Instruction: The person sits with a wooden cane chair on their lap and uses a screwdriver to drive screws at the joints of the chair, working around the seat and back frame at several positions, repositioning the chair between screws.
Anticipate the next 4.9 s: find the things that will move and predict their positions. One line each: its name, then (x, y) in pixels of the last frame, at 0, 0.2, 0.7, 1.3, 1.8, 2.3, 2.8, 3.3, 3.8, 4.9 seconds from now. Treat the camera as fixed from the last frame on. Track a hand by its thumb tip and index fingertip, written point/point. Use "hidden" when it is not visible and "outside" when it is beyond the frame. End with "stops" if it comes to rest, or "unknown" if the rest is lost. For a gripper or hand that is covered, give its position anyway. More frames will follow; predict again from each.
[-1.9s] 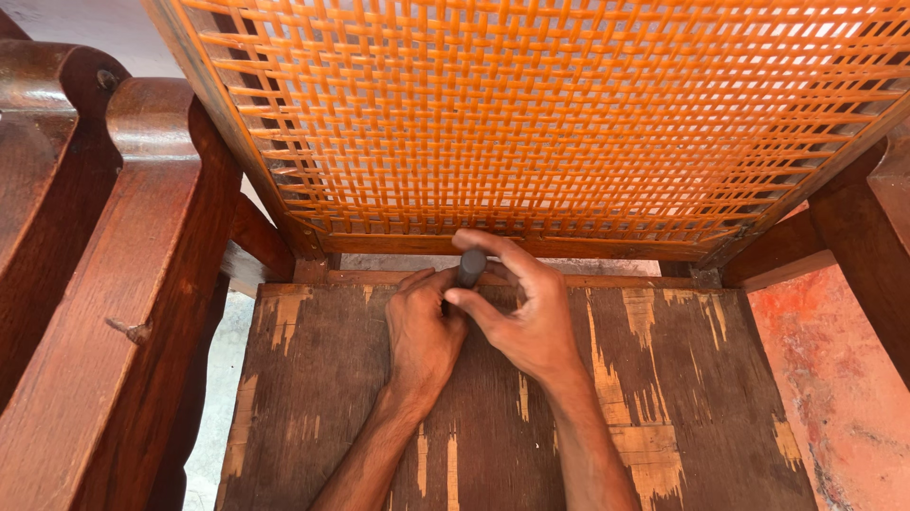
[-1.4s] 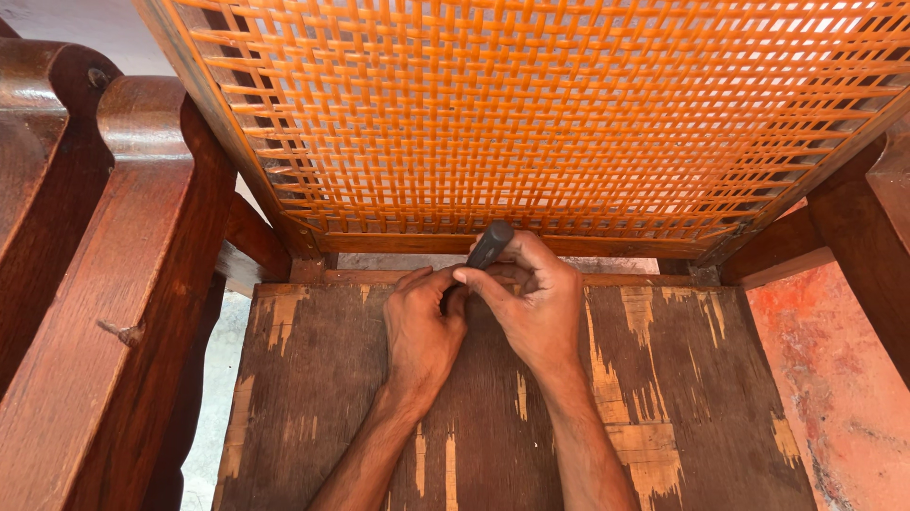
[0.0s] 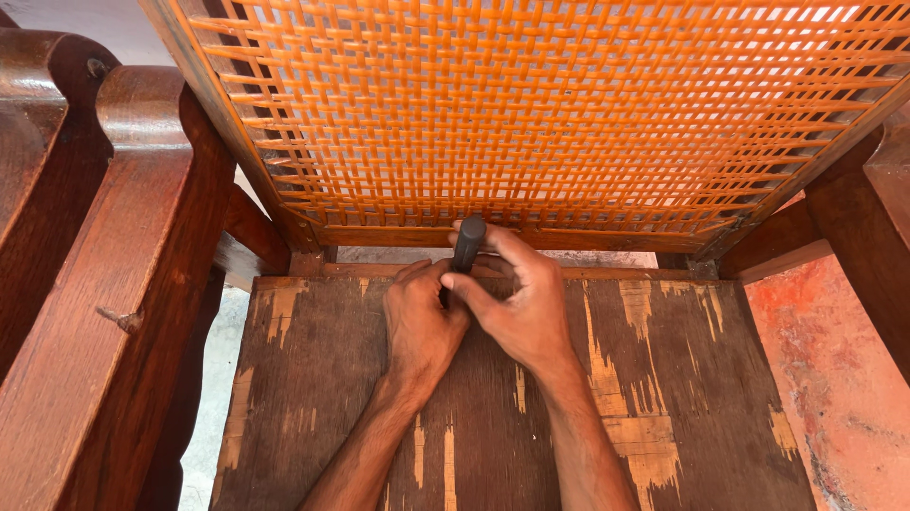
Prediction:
black-handled screwdriver: (466, 246) (466, 243) (465, 246) (465, 248) (468, 250) (463, 254) (451, 262) (524, 222) (620, 244) (610, 246)
left hand: (453, 285)/(459, 275) (455, 281)/(459, 276) (451, 285)/(458, 272) (451, 289)/(457, 274) (451, 289)/(456, 275) (448, 288)/(458, 269) (450, 286)/(456, 267) (503, 283)/(505, 267) (587, 287)/(601, 274) (579, 296)/(584, 280)
right hand: (452, 281)/(461, 233) (463, 274)/(460, 229) (454, 283)/(458, 226) (448, 292)/(458, 228) (445, 290)/(459, 236) (448, 279)/(464, 243) (443, 282)/(452, 250) (502, 262)/(520, 225) (605, 272)/(604, 245) (601, 275)/(602, 245)

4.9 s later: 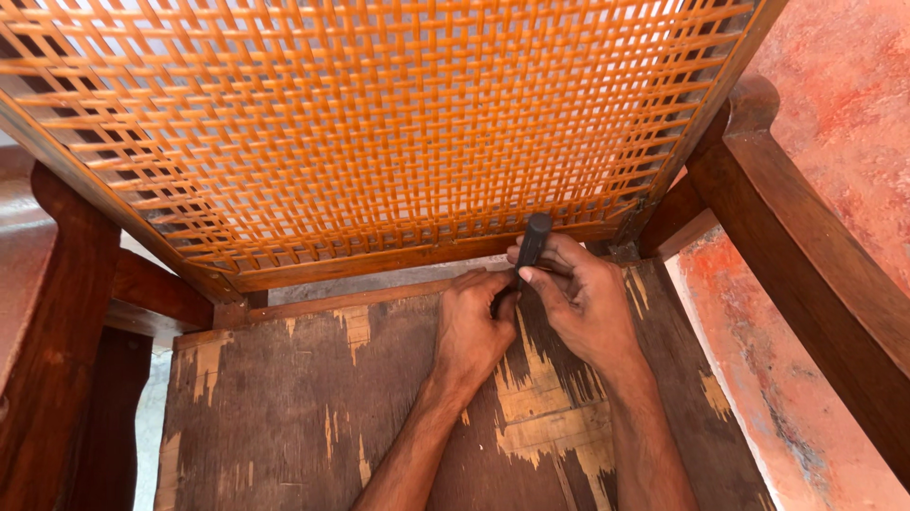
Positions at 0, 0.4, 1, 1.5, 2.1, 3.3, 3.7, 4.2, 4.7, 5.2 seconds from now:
black-handled screwdriver: (532, 243) (522, 258) (536, 260) (541, 249) (534, 249) (527, 251) (525, 251) (526, 252) (546, 246) (535, 246)
right hand: (527, 272)/(524, 243) (510, 285)/(521, 249) (513, 283)/(542, 241) (516, 272)/(540, 241) (514, 273)/(537, 244) (517, 268)/(536, 228) (520, 275)/(513, 236) (500, 293)/(515, 227) (514, 262)/(546, 231) (510, 268)/(526, 246)

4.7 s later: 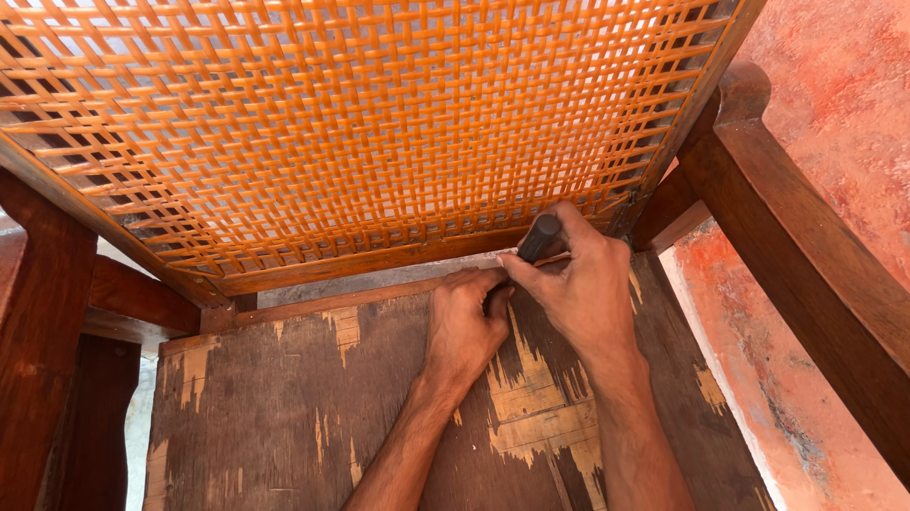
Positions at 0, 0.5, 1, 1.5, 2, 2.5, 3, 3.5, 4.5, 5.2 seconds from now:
black-handled screwdriver: (537, 240) (526, 240) (516, 242) (516, 244) (517, 244) (521, 245) (520, 246) (516, 252) (525, 243) (516, 252)
right hand: (505, 257)/(536, 225) (501, 263)/(517, 240) (499, 265)/(495, 225) (491, 281)/(498, 211) (493, 258)/(520, 223) (494, 256)/(520, 224) (503, 265)/(516, 201) (507, 266)/(497, 212) (494, 260)/(504, 195) (485, 264)/(503, 216)

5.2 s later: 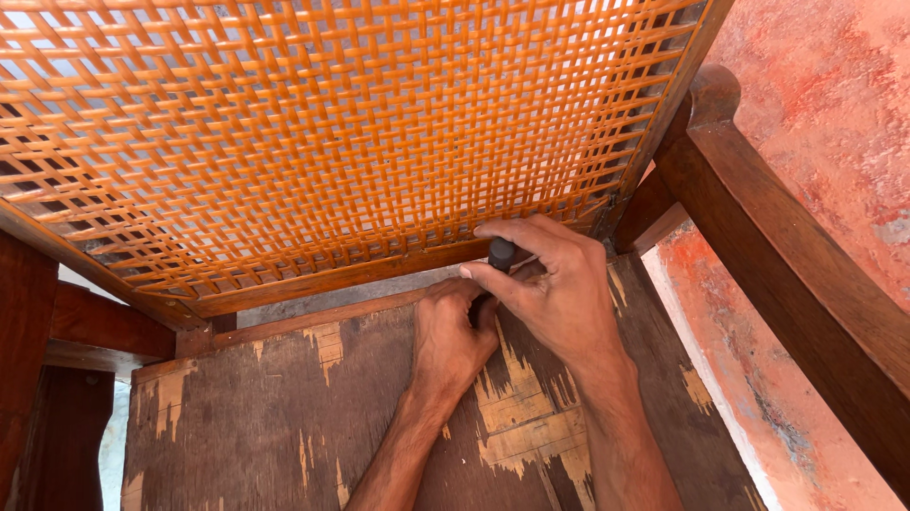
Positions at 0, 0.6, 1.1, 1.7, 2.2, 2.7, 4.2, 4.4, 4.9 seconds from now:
black-handled screwdriver: (499, 258) (503, 252) (504, 249) (499, 256) (501, 262) (504, 254) (485, 273) (474, 267) (569, 228)
left hand: (488, 297)/(488, 289) (490, 300)/(492, 286) (491, 301)/(491, 288) (491, 304)/(491, 287) (490, 302)/(491, 289) (490, 303)/(491, 287) (489, 305)/(486, 287) (483, 306)/(480, 297) (536, 290)/(539, 269)
right hand: (468, 272)/(484, 223) (475, 267)/(476, 215) (490, 272)/(492, 218) (503, 263)/(491, 216) (499, 270)/(483, 225) (485, 283)/(485, 220) (475, 290)/(487, 234) (464, 285)/(476, 249) (561, 249)/(576, 181)

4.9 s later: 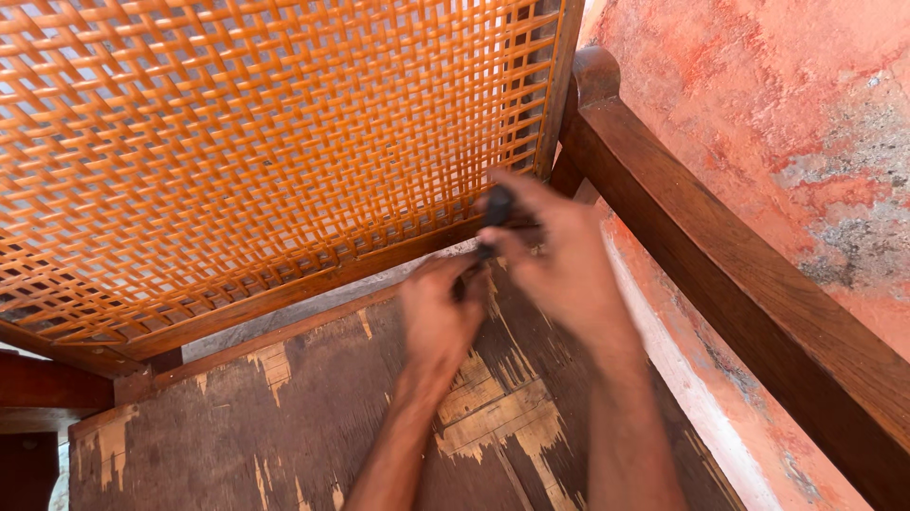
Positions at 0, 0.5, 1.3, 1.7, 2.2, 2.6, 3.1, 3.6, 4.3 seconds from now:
black-handled screwdriver: (496, 214) (551, 195) (544, 232) (528, 233) (499, 264) (430, 382) (442, 462) (452, 487) (452, 460)
left hand: (479, 278)/(479, 258) (545, 243)/(549, 227) (538, 250)/(542, 228) (525, 248)/(525, 240) (475, 305)/(474, 277) (424, 414)/(418, 390) (430, 485)/(429, 446) (453, 498)/(454, 465) (451, 500)/(456, 473)
right hand: (486, 235)/(489, 169) (551, 212)/(542, 151) (546, 249)/(545, 215) (533, 246)/(551, 226) (483, 293)/(490, 270) (414, 428)/(418, 381) outside/(430, 471) outside/(460, 495) (458, 509)/(467, 472)

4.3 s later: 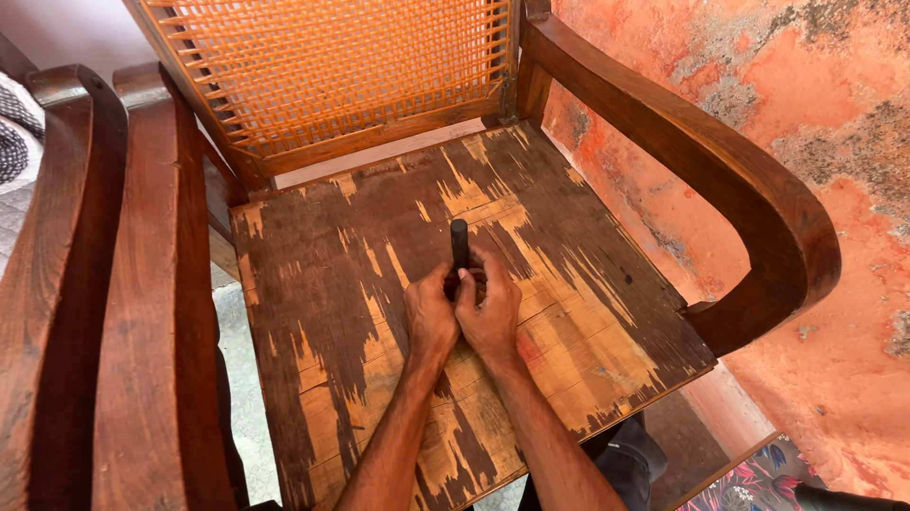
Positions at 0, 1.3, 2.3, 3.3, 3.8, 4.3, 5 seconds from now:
right hand: (464, 272)/(469, 249) (452, 273)/(458, 250) (455, 272)/(458, 250) (449, 270)/(463, 251) (455, 267)/(462, 241) (462, 271)/(480, 232) (454, 267)/(459, 244)

